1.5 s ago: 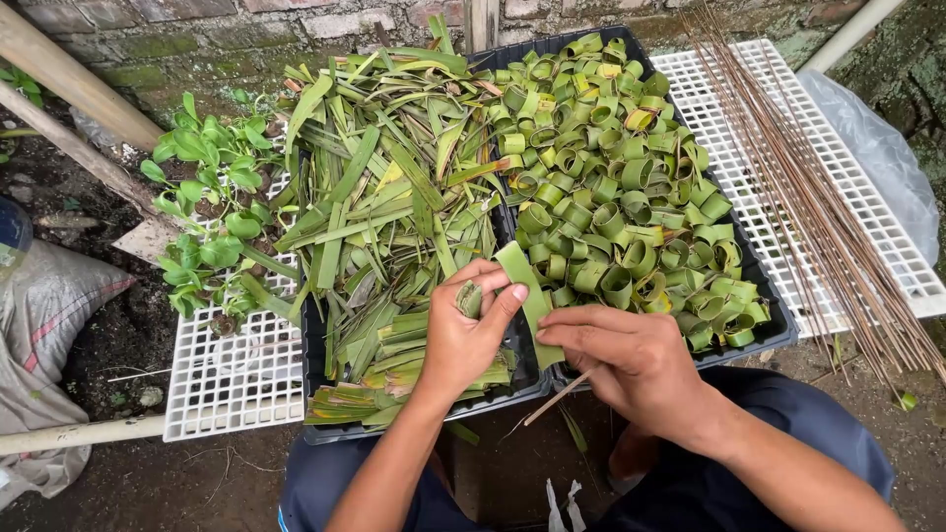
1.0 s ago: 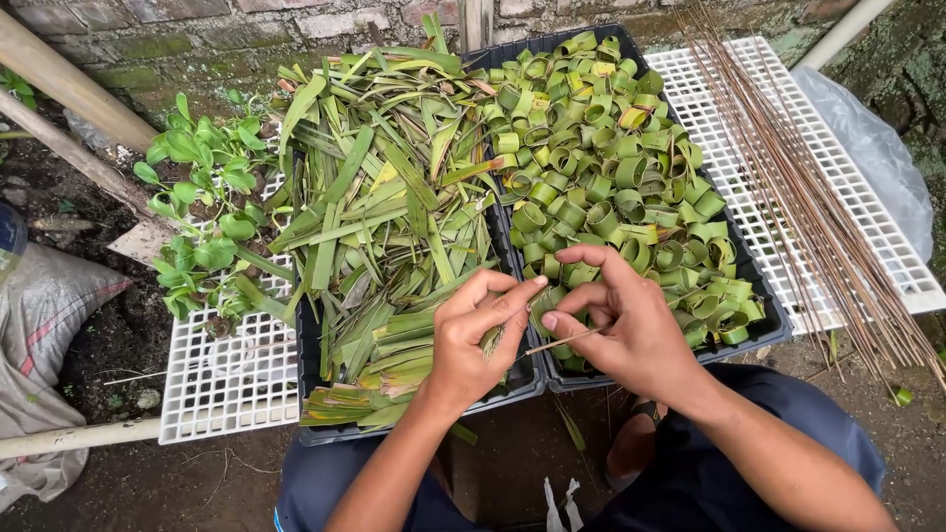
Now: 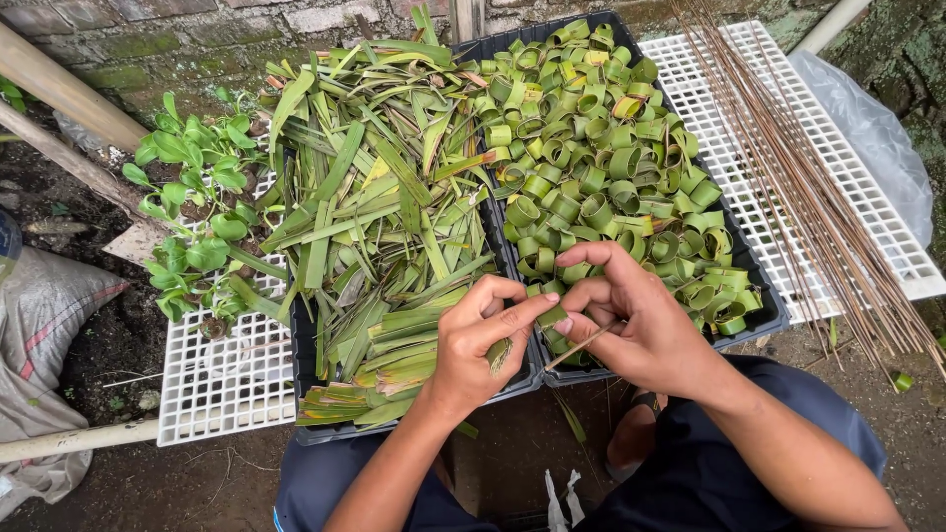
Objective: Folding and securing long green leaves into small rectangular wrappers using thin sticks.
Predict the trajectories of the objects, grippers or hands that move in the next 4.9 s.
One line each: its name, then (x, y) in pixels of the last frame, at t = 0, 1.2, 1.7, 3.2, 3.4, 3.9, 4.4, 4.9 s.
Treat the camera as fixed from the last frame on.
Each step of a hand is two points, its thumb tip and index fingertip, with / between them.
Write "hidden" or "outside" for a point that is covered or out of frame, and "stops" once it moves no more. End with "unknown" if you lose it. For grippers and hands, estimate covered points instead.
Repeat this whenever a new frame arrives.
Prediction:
green leaf strip: (550, 318) (559, 328) (560, 328) (545, 297) (540, 288) (532, 289) stops
thin brown stick: (579, 346) (594, 336) (590, 333) (588, 324) (579, 325) (577, 314) (572, 314) (556, 334)
small bunch of leaf strips: (500, 355) (516, 375) (509, 369) (472, 322) (472, 323) (467, 331) (471, 332) (465, 319)
left hand: (528, 305)/(554, 295) (545, 317)/(562, 303) (547, 322)/(556, 314) (535, 311)/(535, 303) (542, 304)/(544, 296) (544, 308)/(541, 305) (534, 301)/(543, 306) (528, 298)/(531, 320)
right hand: (560, 321)/(554, 263) (565, 322)/(576, 269) (561, 317)/(573, 277) (560, 313)/(581, 285) (555, 305)/(566, 280) (551, 299)/(545, 293) (551, 300)/(547, 289) (561, 296)/(542, 291)

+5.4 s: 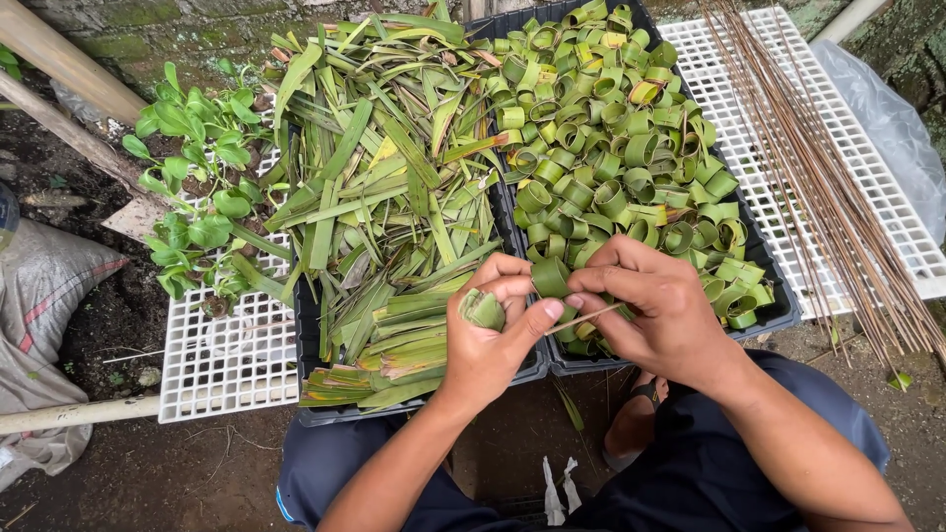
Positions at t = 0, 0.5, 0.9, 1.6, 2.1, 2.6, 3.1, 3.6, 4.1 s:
green leaf strip: (548, 278) (516, 259) (520, 250) (531, 259) (534, 273) (535, 268) (540, 251) (547, 260) (548, 281)
thin brown stick: (585, 316) (633, 352) (723, 287) (715, 298) (699, 317) (687, 315) (674, 258) stops
small bunch of leaf strips: (480, 309) (461, 291) (467, 280) (484, 303) (497, 324) (496, 315) (482, 292) (483, 293) (479, 299)
left hand: (557, 297)/(552, 296) (523, 277)/(535, 263) (528, 265)/(537, 254) (532, 279)/(533, 266) (534, 282)/(545, 272) (531, 279)/(540, 266) (531, 267)/(536, 261) (537, 273)/(543, 272) (544, 294)/(541, 297)
right hand: (570, 288)/(560, 290) (674, 354)/(618, 288) (588, 275)/(562, 250) (568, 276)/(561, 276) (561, 286)/(554, 288) (558, 278)/(552, 279) (562, 257)/(560, 267) (557, 276)/(558, 269) (556, 290)/(558, 298)

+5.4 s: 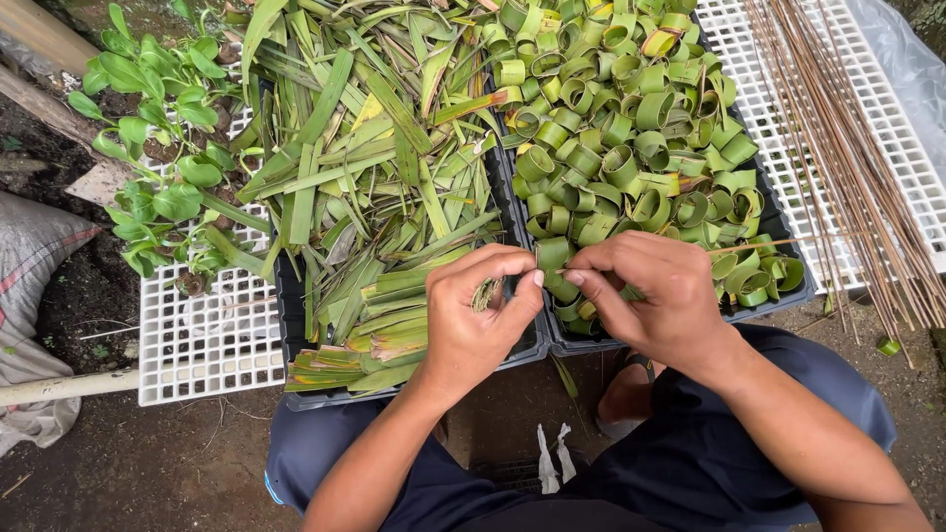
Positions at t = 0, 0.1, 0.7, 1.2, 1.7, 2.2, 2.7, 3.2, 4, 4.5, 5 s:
green leaf strip: (553, 257) (554, 258) (560, 271) (557, 253) (561, 255) (554, 256) (527, 242) (547, 289) hidden hidden hidden
thin brown stick: (715, 251) (712, 252) (700, 230) (721, 242) (721, 238) (721, 265) (746, 258) hidden hidden hidden hidden
small bunch of leaf strips: (485, 294) (489, 298) (493, 297) (490, 295) (499, 298) (499, 295) (489, 289) (472, 284) (475, 255) (476, 241) (481, 249)
left hand: (533, 270)/(544, 279) (535, 270)/(546, 278) (546, 283)/(547, 297) (538, 264)/(552, 269) (558, 281)/(560, 267) (548, 275)/(554, 269) (520, 258)/(526, 253) (546, 311)/(551, 304) (581, 145)/(599, 114) (520, 239)/(523, 223) (524, 246)/(529, 230)
right hand: (571, 264)/(569, 270) (569, 275)/(569, 270) (561, 287)/(571, 291) (578, 257)/(574, 266) (578, 262)/(573, 267) (568, 268)/(570, 271) (594, 259)/(583, 254) (611, 265)/(598, 268) (741, 180)/(697, 185) (897, 157)/(898, 140) (879, 169)/(875, 190)

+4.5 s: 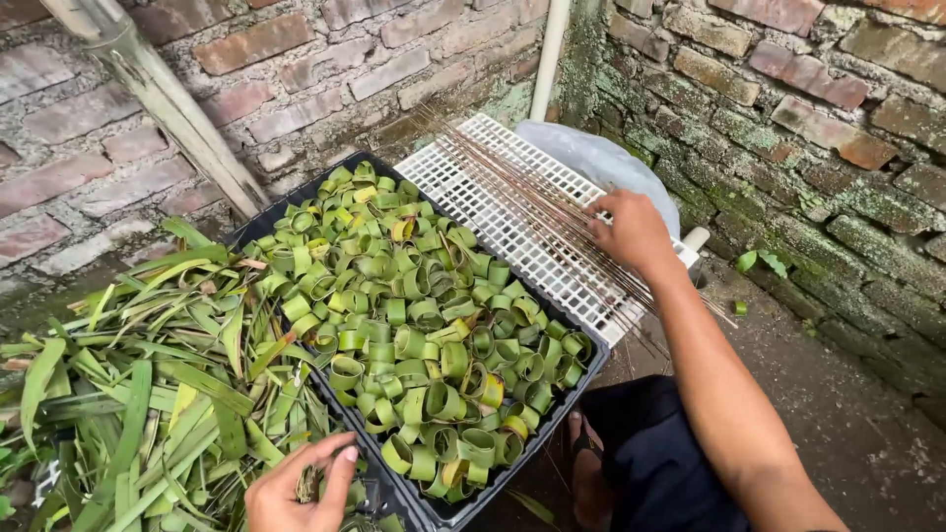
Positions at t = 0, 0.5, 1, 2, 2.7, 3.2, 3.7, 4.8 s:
small bunch of leaf strips: (310, 482) (315, 489) (319, 483) (327, 482) (329, 480) (332, 480) (336, 481) (309, 484)
left hand: (351, 452)/(352, 433) (355, 459)/(356, 439) (356, 454)/(361, 438) (360, 456)/(364, 436) (365, 455)/(367, 436) (367, 456)/(369, 436) (369, 457)/(373, 440) (338, 454)/(341, 431)
right hand: (589, 226)/(584, 215) (599, 226)/(608, 240) (595, 225)/(605, 235) (588, 229)/(602, 235) (609, 219)/(612, 229) (576, 239)/(589, 254) (594, 237)/(599, 239) (591, 209)/(593, 209)

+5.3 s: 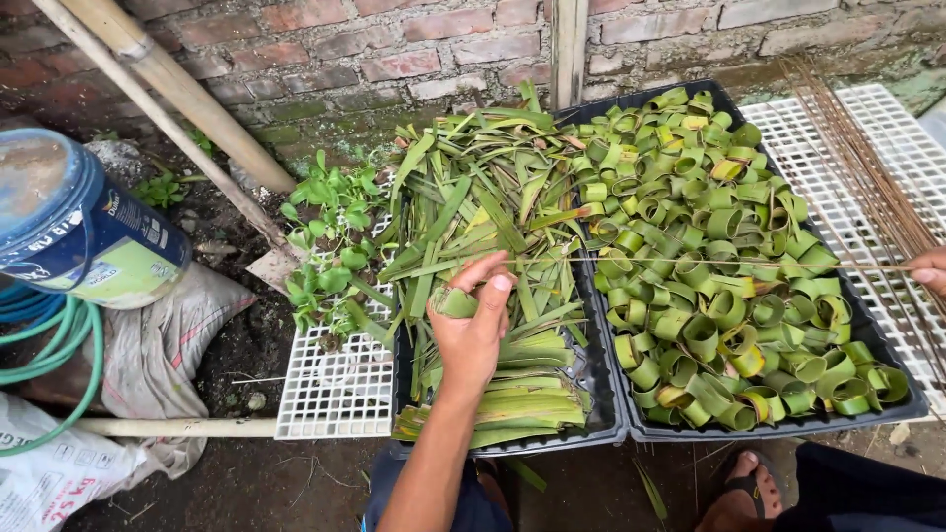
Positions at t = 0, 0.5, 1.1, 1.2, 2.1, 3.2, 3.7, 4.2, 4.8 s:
small bunch of leaf strips: (452, 303) (469, 319) (609, 327) (620, 338) (586, 323) (570, 314) (584, 343) (586, 338) (587, 358)
thin brown stick: (724, 263) (704, 281) (858, 385) (834, 373) outside (837, 377) (873, 434) (871, 434) (884, 442)
green leaf strip: hidden hidden (602, 371) (612, 377) (694, 329) (636, 306) (647, 323) (650, 329) (649, 336)
left hand: (505, 276)/(500, 250) (531, 285)/(532, 279) (637, 347)/(663, 335) (652, 358)/(677, 352) (644, 355)/(650, 327) (627, 315)/(630, 294) (631, 315)/(652, 303) (633, 314)/(650, 303) (630, 327)/(651, 322)

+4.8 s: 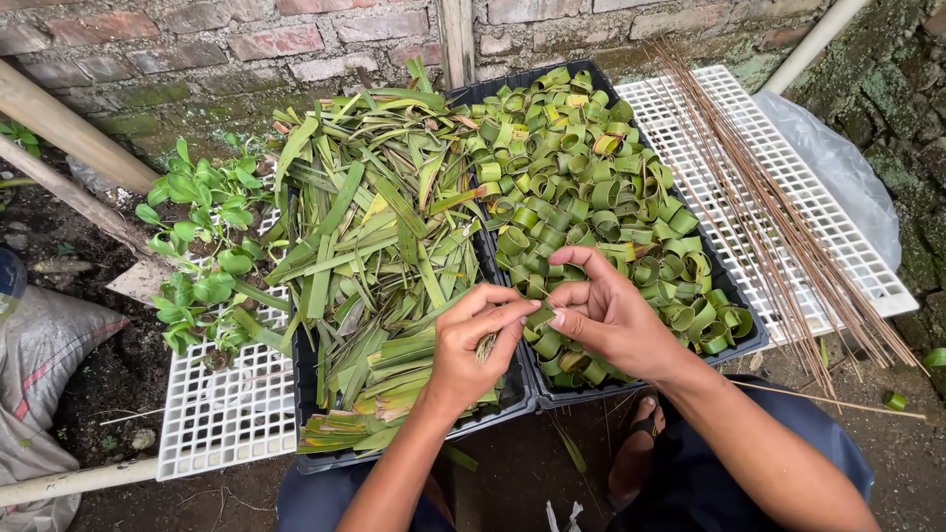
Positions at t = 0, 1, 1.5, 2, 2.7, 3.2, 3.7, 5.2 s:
small bunch of leaf strips: (485, 346) (468, 334) (466, 340) (478, 365) (476, 346) (457, 332) (456, 344) (468, 339)
thin brown stick: (733, 383) (707, 363) (698, 367) (696, 366) (681, 330) (682, 343) (686, 337) (662, 329)
green leaf strip: (541, 316) (536, 303) (527, 300) (531, 305) (529, 306) (504, 295) (501, 300) (522, 301)
left hand: (523, 309)/(540, 303) (529, 320)/(528, 313) (527, 312)/(522, 341) (535, 326)/(535, 326) (540, 323)/(541, 318) (510, 309)/(524, 297) (512, 314)/(518, 300) (515, 317)/(520, 314)
right hand: (548, 318)/(548, 260) (543, 326)/(561, 279) (543, 320)/(557, 285) (544, 323)/(556, 304) (541, 322)/(540, 318) (606, 323)/(579, 302) (542, 322)/(531, 323) (543, 308)/(541, 315)

